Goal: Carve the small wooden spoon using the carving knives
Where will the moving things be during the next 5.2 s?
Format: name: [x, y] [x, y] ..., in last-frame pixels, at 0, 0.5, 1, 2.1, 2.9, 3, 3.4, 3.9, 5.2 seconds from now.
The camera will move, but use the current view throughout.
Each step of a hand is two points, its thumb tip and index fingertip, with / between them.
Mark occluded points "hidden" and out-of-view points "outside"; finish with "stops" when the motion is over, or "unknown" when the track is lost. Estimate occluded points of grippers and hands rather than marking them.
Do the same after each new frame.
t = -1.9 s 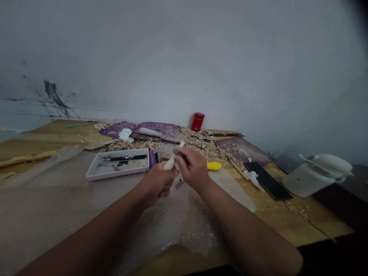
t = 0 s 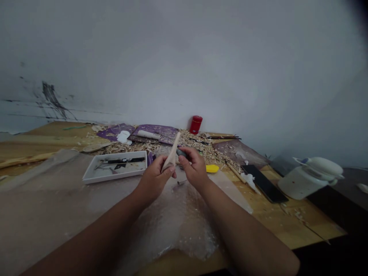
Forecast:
small wooden spoon: [173, 153] [170, 154] [169, 152] [166, 151] [166, 152] [165, 152] [167, 151] [168, 152] [164, 166]
dark grey carving knife: [182, 153] [180, 160] [178, 165] [172, 165] [173, 165] [173, 164] [175, 165] [176, 164] [181, 162]
left hand: [174, 167]/[174, 164] [172, 164]/[172, 169] [171, 170]/[173, 162] [170, 171]/[172, 167] [170, 171]/[172, 167] [170, 172]/[172, 167] [169, 170]/[172, 165] [171, 170]/[172, 166] [164, 158]/[171, 165]
right hand: [181, 158]/[180, 150] [177, 164]/[174, 158] [174, 169]/[172, 165] [171, 168]/[169, 163] [170, 168]/[170, 164] [170, 167]/[171, 165] [170, 168]/[172, 167] [170, 168]/[172, 166] [175, 164]/[177, 162]

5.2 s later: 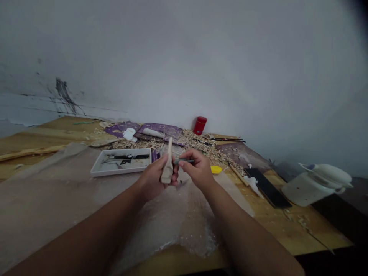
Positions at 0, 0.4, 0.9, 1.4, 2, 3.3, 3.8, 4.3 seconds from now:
small wooden spoon: [168, 163] [167, 195] [160, 177] [169, 165] [174, 168] [172, 167] stops
dark grey carving knife: [185, 161] [179, 166] [173, 178] [185, 156] [194, 150] [181, 158] [177, 165] [183, 157]
left hand: [169, 156]/[175, 163] [164, 153]/[162, 162] [146, 148]/[143, 157] [163, 155]/[161, 157] [183, 175]/[180, 174] [182, 174]/[181, 166] [183, 173]/[184, 163] [182, 174]/[183, 163]
right hand: [180, 163]/[182, 161] [175, 170]/[175, 167] [174, 185]/[172, 179] [183, 159]/[183, 155] [189, 153]/[190, 148] [178, 162]/[180, 160] [175, 168]/[176, 164] [178, 162]/[180, 161]

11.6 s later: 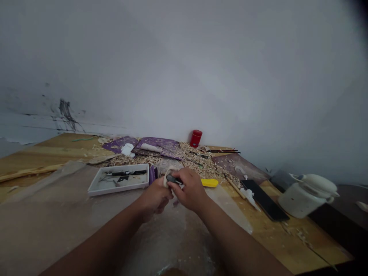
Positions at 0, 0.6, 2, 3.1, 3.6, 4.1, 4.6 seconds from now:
dark grey carving knife: [174, 180] [175, 181] [179, 176] [177, 178] [178, 176] [188, 166] [179, 175]
left hand: [174, 196]/[173, 187] [175, 194]/[174, 186] [175, 196]/[179, 187] [177, 194]/[182, 185] [177, 194]/[176, 186] [173, 187]/[168, 182] [176, 182]/[172, 182]
right hand: [173, 181]/[174, 176] [174, 181]/[175, 177] [176, 180]/[177, 178] [174, 182]/[175, 178] [175, 180]/[176, 177] [186, 170]/[188, 164] [176, 178]/[177, 177]

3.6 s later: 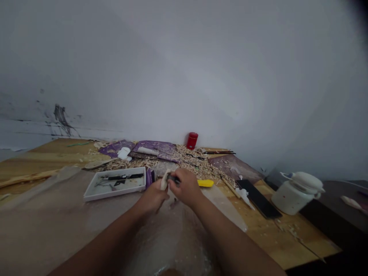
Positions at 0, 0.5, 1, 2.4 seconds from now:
dark grey carving knife: [174, 179] [184, 169] [175, 177] [180, 171]
left hand: [173, 196]/[172, 189] [169, 190]/[164, 185] [172, 185]/[168, 185] [164, 178]/[170, 190]
right hand: [171, 183]/[172, 180] [181, 172]/[183, 167] [172, 181]/[173, 179] [175, 175]/[176, 171]

